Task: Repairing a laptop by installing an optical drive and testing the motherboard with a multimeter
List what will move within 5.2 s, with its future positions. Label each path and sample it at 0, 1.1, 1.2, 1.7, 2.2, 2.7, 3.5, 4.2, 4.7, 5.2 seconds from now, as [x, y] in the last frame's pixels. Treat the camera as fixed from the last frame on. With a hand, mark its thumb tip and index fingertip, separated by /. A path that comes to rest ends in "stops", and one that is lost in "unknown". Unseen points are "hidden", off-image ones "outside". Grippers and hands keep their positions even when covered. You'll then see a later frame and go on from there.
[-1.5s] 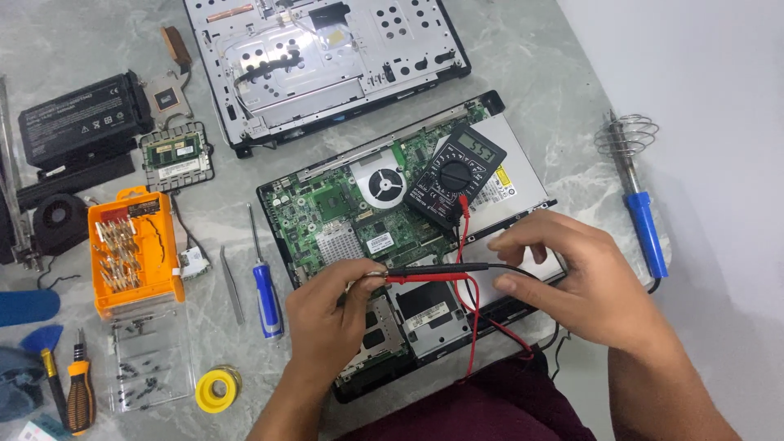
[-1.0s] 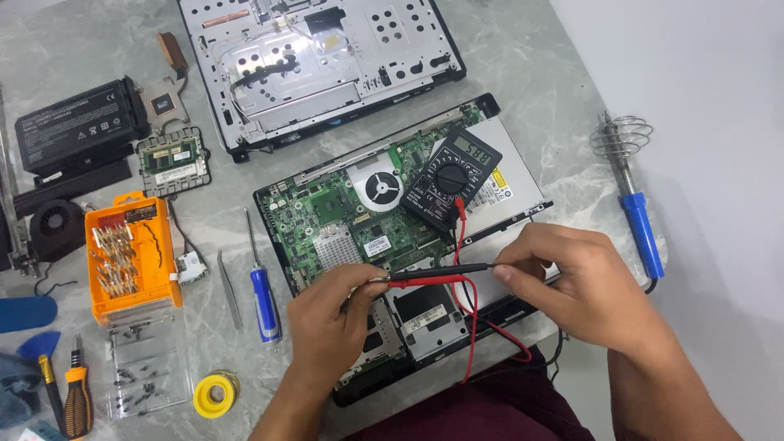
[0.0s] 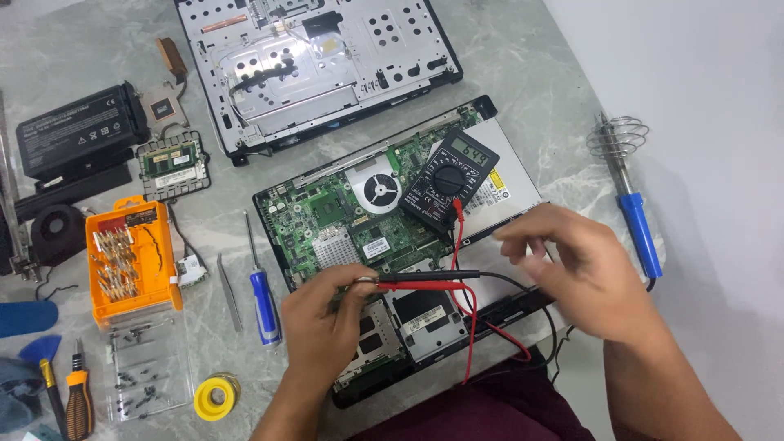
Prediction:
black multimeter probe: [429, 276] [436, 303] [437, 304] [446, 303] [448, 303] [453, 307] [461, 301] [453, 297] [458, 297] [467, 278]
red multimeter probe: [421, 285] [437, 328] [438, 330] [445, 331] [450, 330] [451, 330] [453, 321] [452, 316] [452, 318] [467, 305]
silver coin cell battery: [365, 279] [375, 306] [374, 309] [379, 313] [382, 313] [382, 314] [374, 291] [383, 293] [380, 291] [375, 300]
left hand: [368, 282]/[373, 275] [376, 309]/[383, 307] [378, 313]/[383, 311] [382, 317]/[388, 310] [384, 315]/[388, 314] [385, 314]/[387, 309] [368, 300]/[378, 294] [377, 305]/[389, 302] [387, 301]/[382, 294] [371, 301]/[377, 291]
right hand: [512, 260]/[498, 244] [399, 316]/[395, 309] [399, 317]/[396, 313] [407, 314]/[402, 319] [408, 316]/[406, 316] [411, 319]/[407, 321] [415, 311]/[409, 312] [412, 303]/[405, 304] [415, 303]/[411, 305] [427, 294]/[431, 288]

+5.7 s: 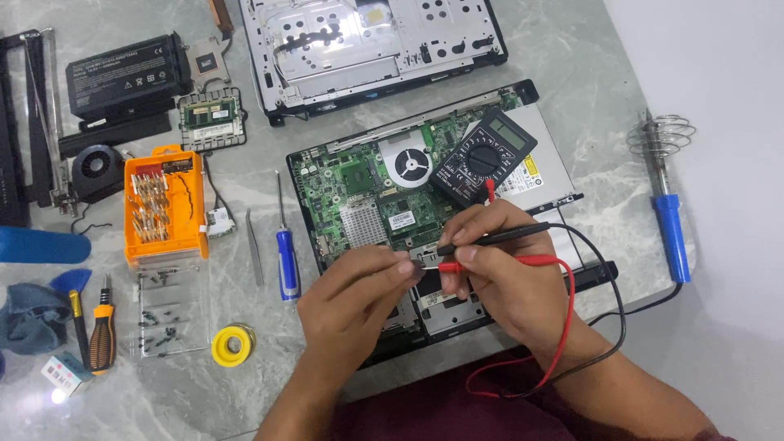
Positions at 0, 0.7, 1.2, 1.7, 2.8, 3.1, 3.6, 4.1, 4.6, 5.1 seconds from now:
black multimeter probe: [496, 238] [495, 250] [490, 250] [499, 235] [514, 223] [506, 225] [510, 222] [584, 186] [618, 162] [586, 198]
red multimeter probe: [497, 262] [495, 275] [492, 274] [503, 266] [520, 262] [513, 266] [519, 261] [577, 221] [613, 198] [591, 224]
silver coin cell battery: [413, 265] [423, 281] [424, 278] [437, 262] [458, 245] [449, 252] [452, 249] [504, 194] [537, 175] [514, 204]
left hand: [413, 277]/[409, 265] [422, 288]/[419, 282] [418, 282]/[387, 254] [430, 265]/[405, 240] [450, 249]/[434, 227] [447, 254]/[437, 240] [448, 254]/[434, 233] [497, 203]/[479, 155] [525, 179]/[537, 154] [505, 206]/[525, 192]
right hand: [458, 253]/[466, 244] [452, 265]/[462, 263] [451, 261]/[456, 259] [461, 245]/[464, 239] [479, 235]/[485, 229] [472, 237]/[472, 232] [478, 234]/[476, 233] [539, 192]/[537, 186] [585, 162]/[579, 158] [541, 198]/[548, 194]

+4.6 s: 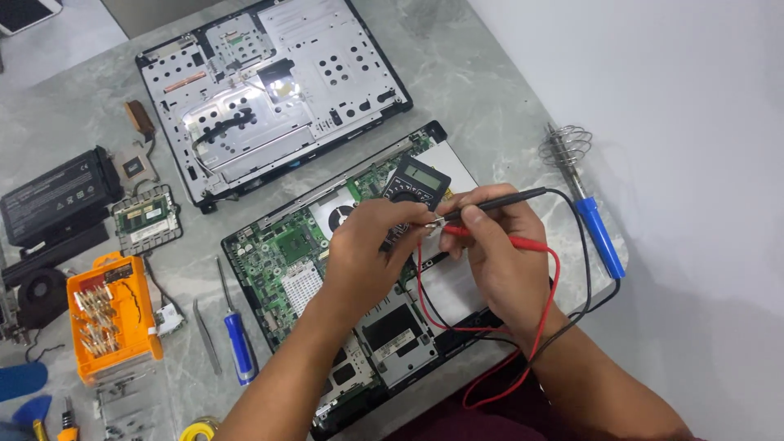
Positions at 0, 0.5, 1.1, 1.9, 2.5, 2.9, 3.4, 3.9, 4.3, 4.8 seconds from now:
black multimeter probe: [495, 202] [473, 241] [407, 280] [316, 308] [249, 332] [269, 336] [262, 336] [283, 313] [302, 302] [313, 316]
red multimeter probe: [495, 238] [480, 266] [424, 304] [336, 323] [280, 292] [287, 292] [282, 271] [321, 282] [273, 298] [273, 298]
silver coin cell battery: [432, 224] [416, 258] [324, 299] hidden hidden hidden hidden hidden hidden hidden
left hand: [425, 228]/[425, 207] [410, 259]/[420, 246] [325, 306]/[332, 293] [329, 319]/[345, 337] [280, 360]/[299, 368] [295, 397]/[333, 387] [285, 398]/[322, 385] [298, 362]/[319, 375] [307, 355]/[309, 377] [306, 367]/[318, 393]
right hand: [467, 207]/[462, 204] [435, 249]/[440, 244] [369, 292]/[372, 293] [306, 293]/[293, 281] [282, 280]/[265, 282] [290, 268]/[296, 283] [290, 255]/[303, 272] [337, 251]/[325, 265] [315, 261]/[299, 254] [319, 275]/[321, 280]

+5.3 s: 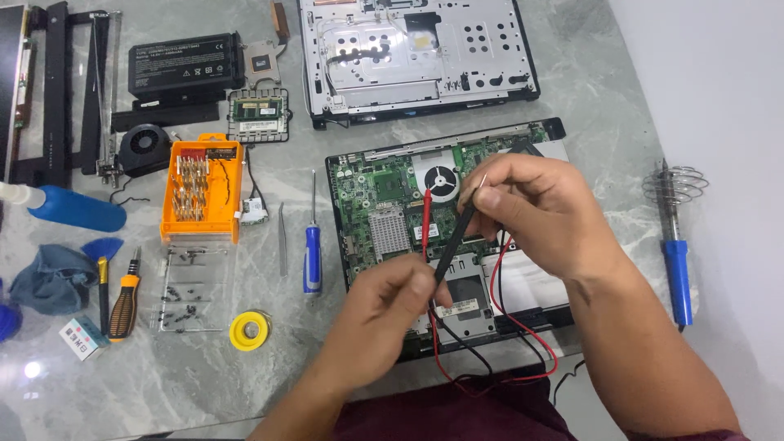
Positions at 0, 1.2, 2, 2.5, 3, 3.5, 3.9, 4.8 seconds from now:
black multimeter probe: [453, 241] [410, 205] [379, 222] [380, 226] [377, 233] [378, 230] [377, 231] [367, 237]
left hand: [431, 275]/[445, 304] [407, 233]/[438, 245] [413, 240]/[415, 222] [419, 245]/[419, 230] [419, 249]/[417, 235] [414, 248]/[421, 235] [415, 249]/[420, 238] [405, 254]/[408, 238]
right hand: [475, 196]/[474, 204] [459, 203]/[444, 191] [444, 252]/[446, 257] [445, 252]/[449, 254] [445, 252]/[449, 255] [443, 257]/[442, 259] [442, 256]/[437, 260] [418, 260]/[424, 255]

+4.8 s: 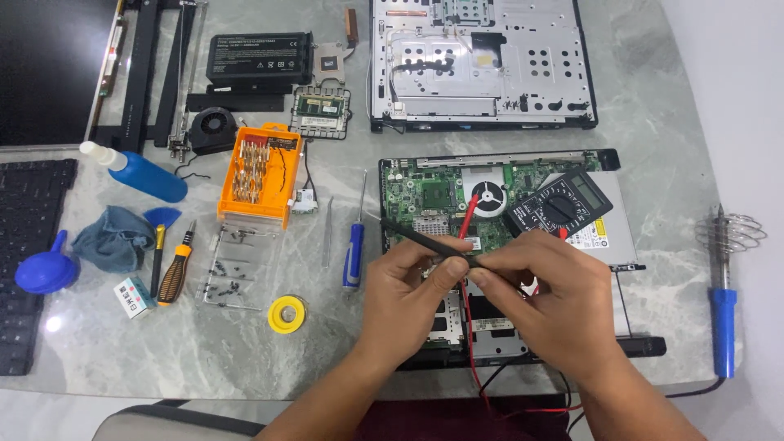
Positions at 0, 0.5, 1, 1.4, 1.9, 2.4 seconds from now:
black multimeter probe: [426, 240] [451, 231] [418, 273] [409, 343] [432, 373] [439, 375]
left hand: [461, 261]/[465, 246] [384, 312]/[399, 296] [363, 332]/[376, 310] [385, 354]/[376, 323] [422, 375]/[430, 353] [438, 383]/[444, 360]
right hand: [475, 269]/[482, 264] [494, 256]/[504, 265] [460, 289]/[465, 297] [417, 338]/[414, 340] [443, 392]/[459, 385] [467, 383]/[470, 393]

